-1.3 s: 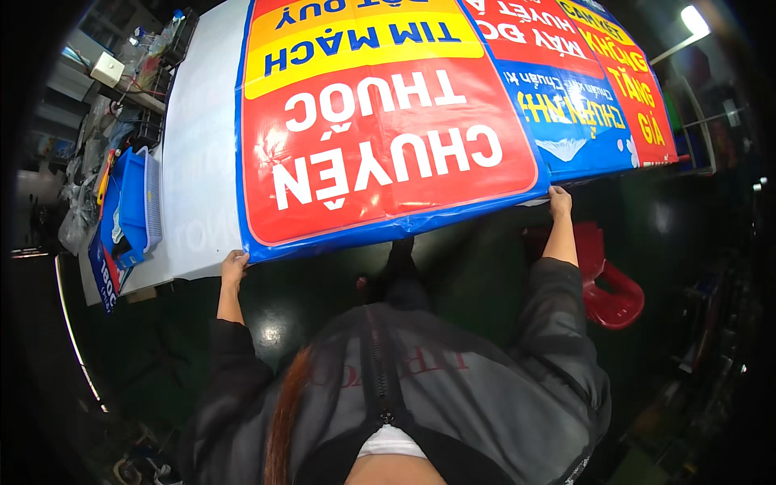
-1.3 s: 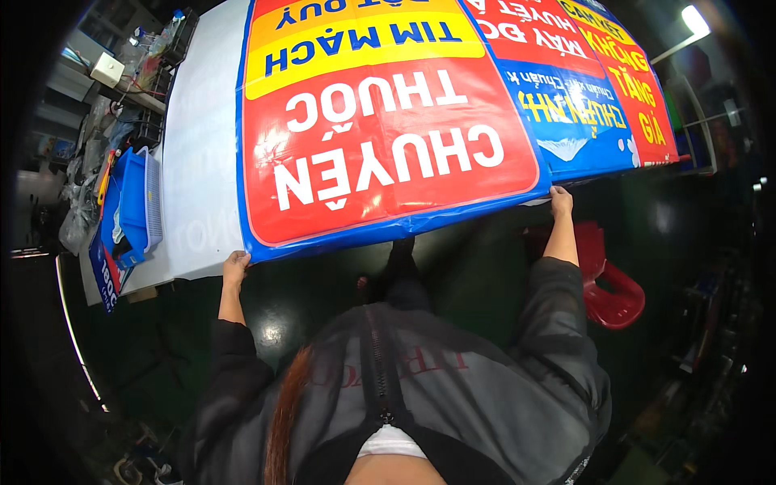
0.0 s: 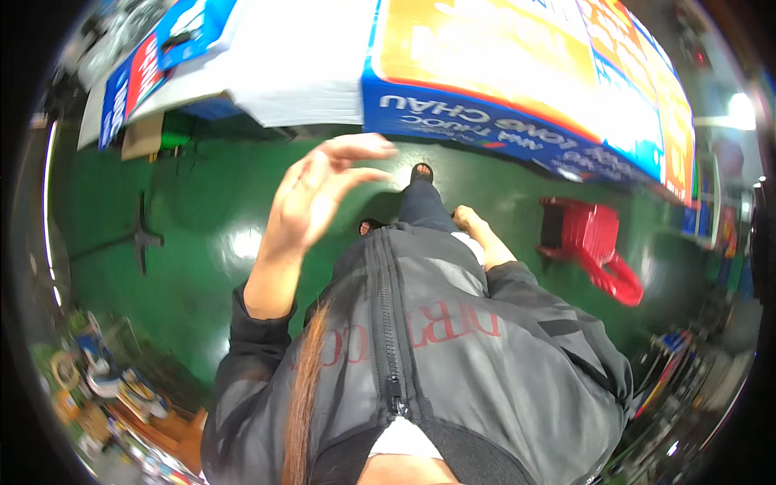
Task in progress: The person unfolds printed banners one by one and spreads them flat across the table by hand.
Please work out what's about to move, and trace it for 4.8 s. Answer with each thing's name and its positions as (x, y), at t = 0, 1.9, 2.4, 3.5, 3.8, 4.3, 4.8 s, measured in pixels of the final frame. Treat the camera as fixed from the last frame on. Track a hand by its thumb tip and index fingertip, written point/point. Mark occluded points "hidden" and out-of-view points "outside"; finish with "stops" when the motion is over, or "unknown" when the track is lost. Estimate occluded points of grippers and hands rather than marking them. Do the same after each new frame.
red, yellow and blue pharmacy banner: (131, 85) (131, 85) (127, 91) (132, 2) outside outside outside
left hand: (309, 155)/(368, 166) (126, 116)/(136, 110) (105, 212)/(113, 205) (71, 93)/(77, 79) outside outside unknown
right hand: (453, 219)/(451, 216) (140, 68)/(130, 66) (143, 109)/(138, 100) unknown

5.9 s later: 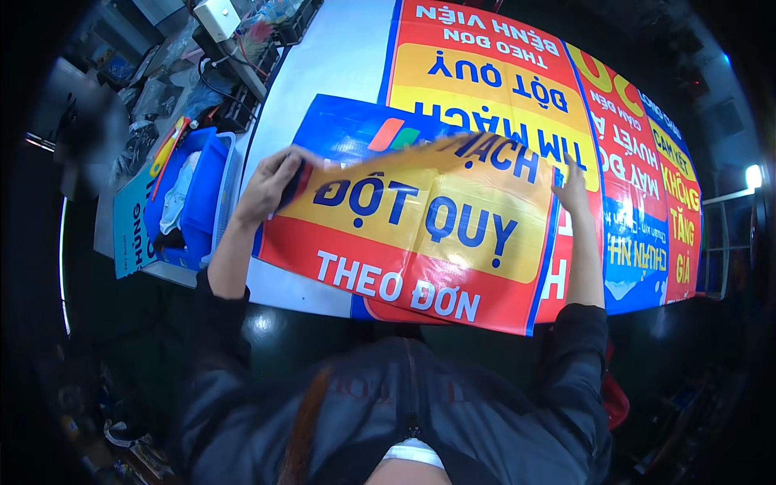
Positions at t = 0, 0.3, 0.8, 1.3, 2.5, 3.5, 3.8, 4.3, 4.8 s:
red, yellow and blue pharmacy banner: (412, 218) (407, 227) (386, 218) (376, 205) (405, 187) (401, 183) (406, 208) (400, 183) (398, 117)
left hand: (302, 156)/(316, 166) (301, 294)/(307, 311) (250, 298)/(265, 318) (239, 222)/(254, 245) (250, 184)/(269, 200) (262, 195)/(280, 212) unknown
right hand: (566, 178)/(568, 157) (490, 143)/(481, 135) (459, 135)/(464, 126) (445, 173)/(450, 166) (441, 146)/(446, 125) (443, 147)/(448, 125) (442, 148)/(448, 126) (450, 153)/(453, 138) (505, 31)/(510, 29)

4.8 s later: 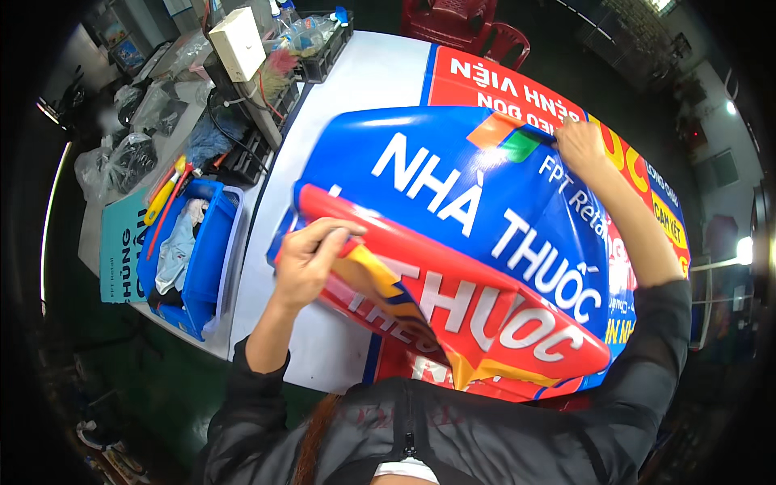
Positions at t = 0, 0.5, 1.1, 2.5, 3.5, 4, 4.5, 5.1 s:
red, yellow and blue pharmacy banner: (449, 242) (454, 215) (466, 230) (421, 211) (419, 255) (445, 233) (442, 230) (370, 407)
left hand: (343, 233)/(358, 232) (315, 217)/(294, 195) (306, 228)/(282, 225) (240, 288)/(241, 281) (221, 335)/(234, 328) (212, 258)/(217, 252) (200, 275)/(187, 268) (170, 381)/(178, 357)
right hand: (564, 137)/(569, 135) (554, 80)/(560, 60) (533, 337)/(549, 346) (582, 261)/(584, 258) (596, 303)/(594, 294) (598, 296)/(596, 281) (552, 279)/(554, 273) (574, 438)/(556, 427)

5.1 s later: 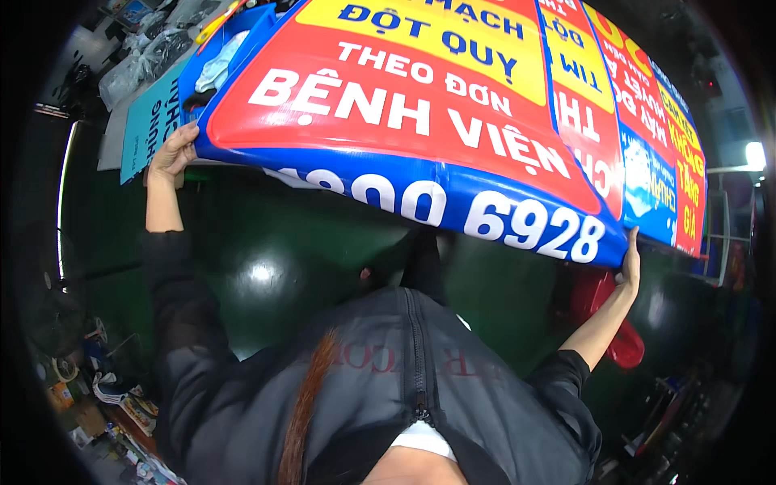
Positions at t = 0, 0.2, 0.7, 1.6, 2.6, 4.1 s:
red, yellow and blue pharmacy banner: (418, 61) (408, 90) (394, 111) (422, 41) (420, 33) (425, 45)
left hand: (191, 128)/(207, 115) (205, 149)/(217, 129) (237, 212)/(232, 203) (341, 45)/(340, 44) outside outside
right hand: (637, 225)/(612, 222) (591, 261)/(587, 248) (527, 277)/(532, 272) (523, 86)/(538, 83) (524, 88)/(537, 86) unknown

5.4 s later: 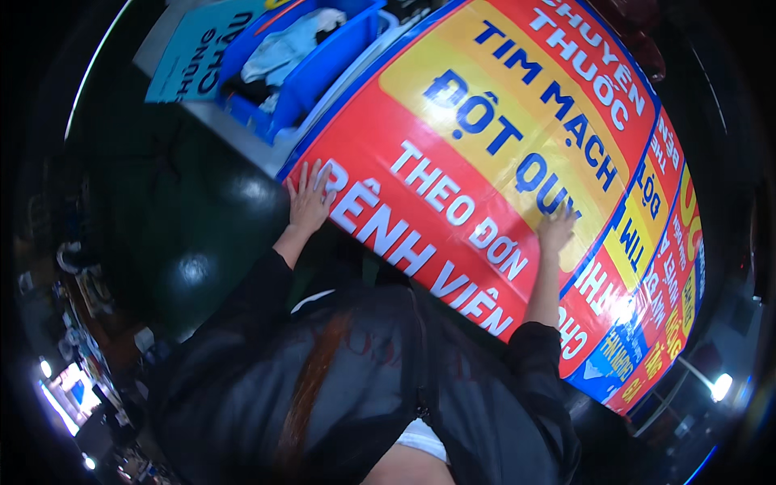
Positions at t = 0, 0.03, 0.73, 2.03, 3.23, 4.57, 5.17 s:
red, yellow and blue pharmacy banner: (509, 139) (504, 137) (464, 154) (482, 204) (451, 216) (505, 151) (505, 151)
right hand: (543, 214)/(562, 203) (530, 210)/(548, 197) (321, 218)/(332, 182) (472, 345)/(480, 342) (497, 346)/(494, 352) (444, 267)/(462, 267) (243, 235)/(251, 222)

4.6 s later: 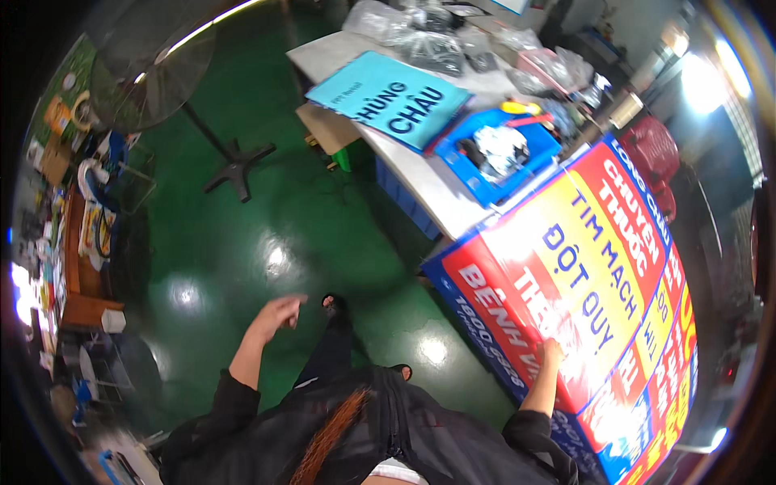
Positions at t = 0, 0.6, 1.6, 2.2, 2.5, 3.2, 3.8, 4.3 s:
turquoise printed banner: (390, 99) (390, 99) (381, 97) (389, 60) (354, 3) (305, 14) (306, 20) (307, 13)
bundle of folded blue banners: hidden hidden hidden (368, 102) (387, 109) (381, 57) (349, 13) (646, 293)
left hand: (297, 305)/(303, 301) (116, 168)/(116, 163) (318, 108)/(312, 113) (352, 25)/(352, 29) outside outside outside outside
right hand: (538, 343)/(548, 345) (384, 265)/(393, 258) (354, 117)/(356, 112) (352, 128)/(351, 139) (370, 128)/(361, 135) (376, 54)/(374, 61) outside unknown

